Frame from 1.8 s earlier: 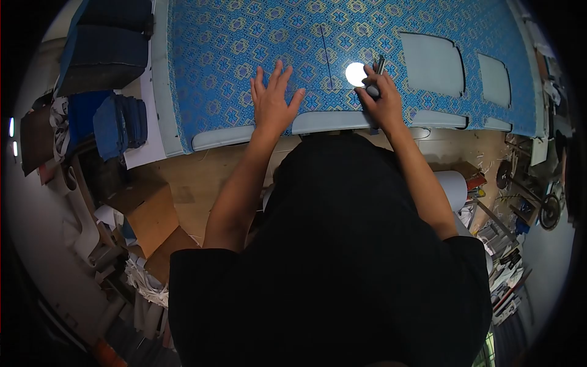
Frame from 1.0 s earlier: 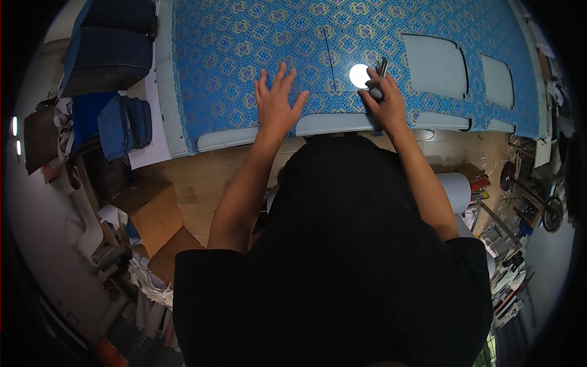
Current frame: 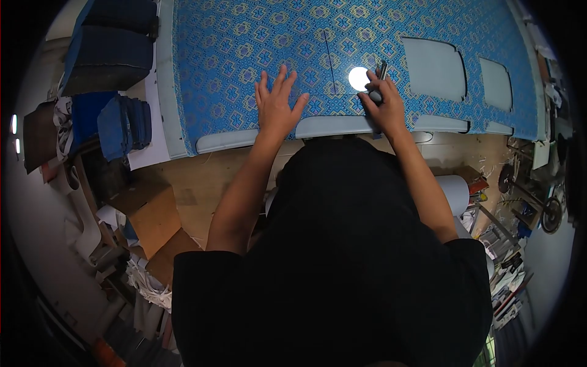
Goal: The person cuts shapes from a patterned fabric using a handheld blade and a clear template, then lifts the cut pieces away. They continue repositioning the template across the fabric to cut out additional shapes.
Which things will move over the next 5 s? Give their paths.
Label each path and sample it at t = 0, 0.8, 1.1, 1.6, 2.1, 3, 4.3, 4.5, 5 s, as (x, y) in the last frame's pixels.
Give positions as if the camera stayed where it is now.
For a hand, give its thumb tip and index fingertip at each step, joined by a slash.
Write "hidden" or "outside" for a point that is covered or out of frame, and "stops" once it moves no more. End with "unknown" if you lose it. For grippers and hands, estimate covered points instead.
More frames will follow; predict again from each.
grey handheld cutting blade: (379, 83) (378, 84) (388, 93) (400, 95) (382, 94) (378, 92) (380, 87) stops
left hand: (307, 96)/(295, 74) (306, 96)/(294, 74) (306, 97)/(295, 74) (339, 73)/(336, 52) (359, 83)/(353, 42) (358, 82)/(353, 42) unknown
right hand: (361, 95)/(369, 87) (362, 96)/(370, 86) (377, 88)/(388, 81) (399, 99)/(403, 92) (380, 99)/(387, 92) (377, 97)/(382, 89) (385, 91)/(385, 84) stops

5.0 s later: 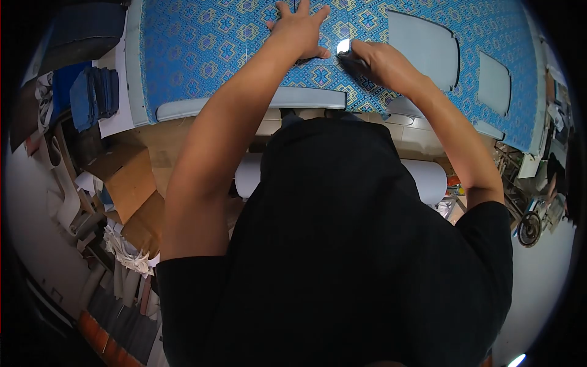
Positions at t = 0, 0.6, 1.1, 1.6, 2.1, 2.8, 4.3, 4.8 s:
grey handheld cutting blade: (352, 59) (353, 56) (354, 58) (356, 57) (356, 61) (367, 27) outside outside
right hand: (354, 62)/(358, 54) (350, 59)/(356, 53) (353, 61)/(357, 54) (353, 61)/(356, 53) (354, 65)/(358, 57) (358, 27)/(369, 24) outside outside

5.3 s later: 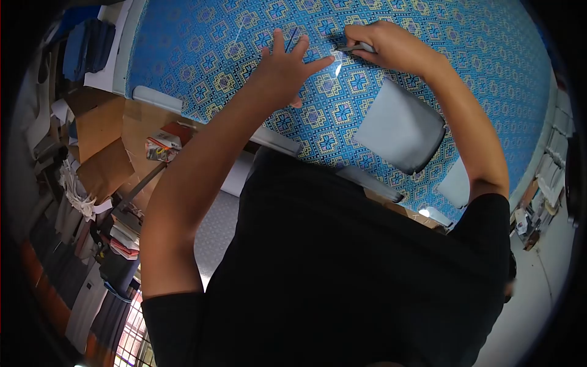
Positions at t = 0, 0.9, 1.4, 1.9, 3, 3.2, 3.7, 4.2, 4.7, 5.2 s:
grey handheld cutting blade: (356, 48) (353, 47) (356, 49) (362, 53) (318, 135) (316, 133) (319, 127) (320, 128) (335, 110) (357, 57)
left hand: (293, 97)/(331, 59) (291, 95)/(330, 58) (292, 94)/(330, 60) (290, 96)/(332, 61) (315, 98)/(338, 59) stops
right hand: (354, 54)/(351, 44) (355, 52)/(348, 41) (355, 56)/(355, 46) (359, 60)/(357, 53) (312, 128)/(323, 134) (311, 127)/(322, 134) (314, 121)/(326, 128) (314, 121)/(324, 128) (328, 104)/(341, 108) (348, 58)/(361, 54)

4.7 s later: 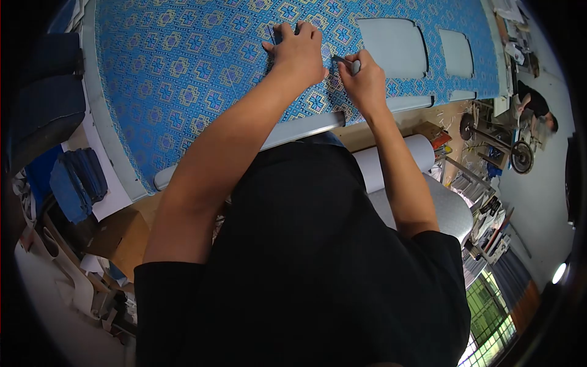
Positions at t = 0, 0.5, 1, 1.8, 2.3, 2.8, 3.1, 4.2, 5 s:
grey handheld cutting blade: (347, 63) (328, 17) (331, 11) (316, 7) (291, 9) (220, 33) (218, 33) (218, 50) (228, 105)
left hand: (321, 70)/(314, 28) (321, 68)/(313, 31) (310, 62)/(301, 26) (297, 63)/(272, 32) (298, 63)/(272, 32) (297, 64)/(270, 32) (299, 64)/(270, 32) (289, 65)/(254, 40) (293, 63)/(260, 44)
right hand: (339, 62)/(349, 59) (323, 22)/(329, 12) (327, 18)/(329, 8) (317, 13)/(312, 4) (292, 13)/(288, 4) (224, 34)/(218, 27) (221, 41)/(214, 34) (191, 23)/(186, 20) (188, 80)/(181, 74)

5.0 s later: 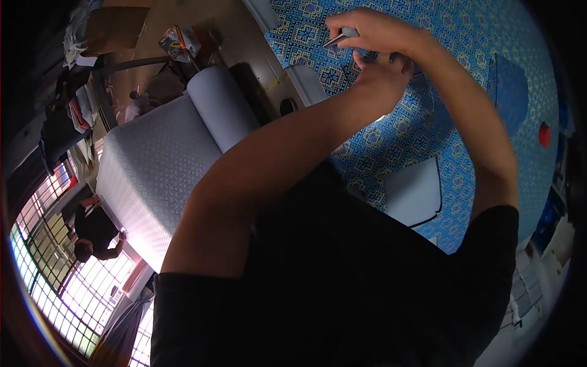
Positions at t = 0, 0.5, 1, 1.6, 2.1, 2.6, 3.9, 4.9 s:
grey handheld cutting blade: (341, 36) (432, 132) (384, 146) (378, 141) (366, 121) (356, 88) (405, 132) (500, 190)
clear plastic template: (381, 84) (381, 84) (381, 84) (381, 84) (381, 84) (381, 84) (347, 16) outside
blue patterned fabric piece: hidden hidden hidden hidden hidden hidden (377, 85) (506, 130)
left hand: (388, 99)/(405, 67) (382, 100)/(398, 72) (391, 98)/(411, 73) (388, 101)/(409, 78) (386, 97)/(411, 77) (375, 68)/(400, 51) (310, 33)/outside outside
right hand: outside (425, 132)/(430, 126) (379, 150)/(382, 142) (375, 144)/(380, 139) (362, 124)/(372, 120) (350, 90)/(360, 85) (391, 133)/(405, 128) (496, 167)/(510, 186)

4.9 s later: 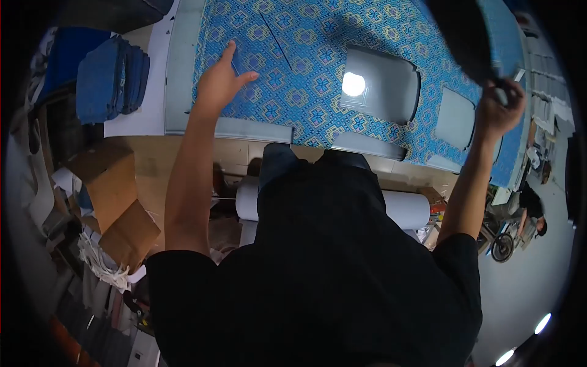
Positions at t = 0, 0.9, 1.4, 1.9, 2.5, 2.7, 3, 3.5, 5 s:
grey handheld cutting blade: (499, 88) (334, 89) (312, 87) (302, 85) stops
clear plastic template: (277, 43) (279, 65) (265, 61) (254, 62) stops
blue patterned fabric piece: (461, 33) (430, 22) stops
left hand: (256, 77)/(229, 43) (242, 87)/(239, 47) (208, 80)/(211, 58) (205, 84)/(208, 59) (204, 83)/(215, 67) stops
right hand: (486, 77)/(501, 79) (319, 101)/(329, 90) (293, 95)/(305, 84) (284, 95)/(294, 83) stops

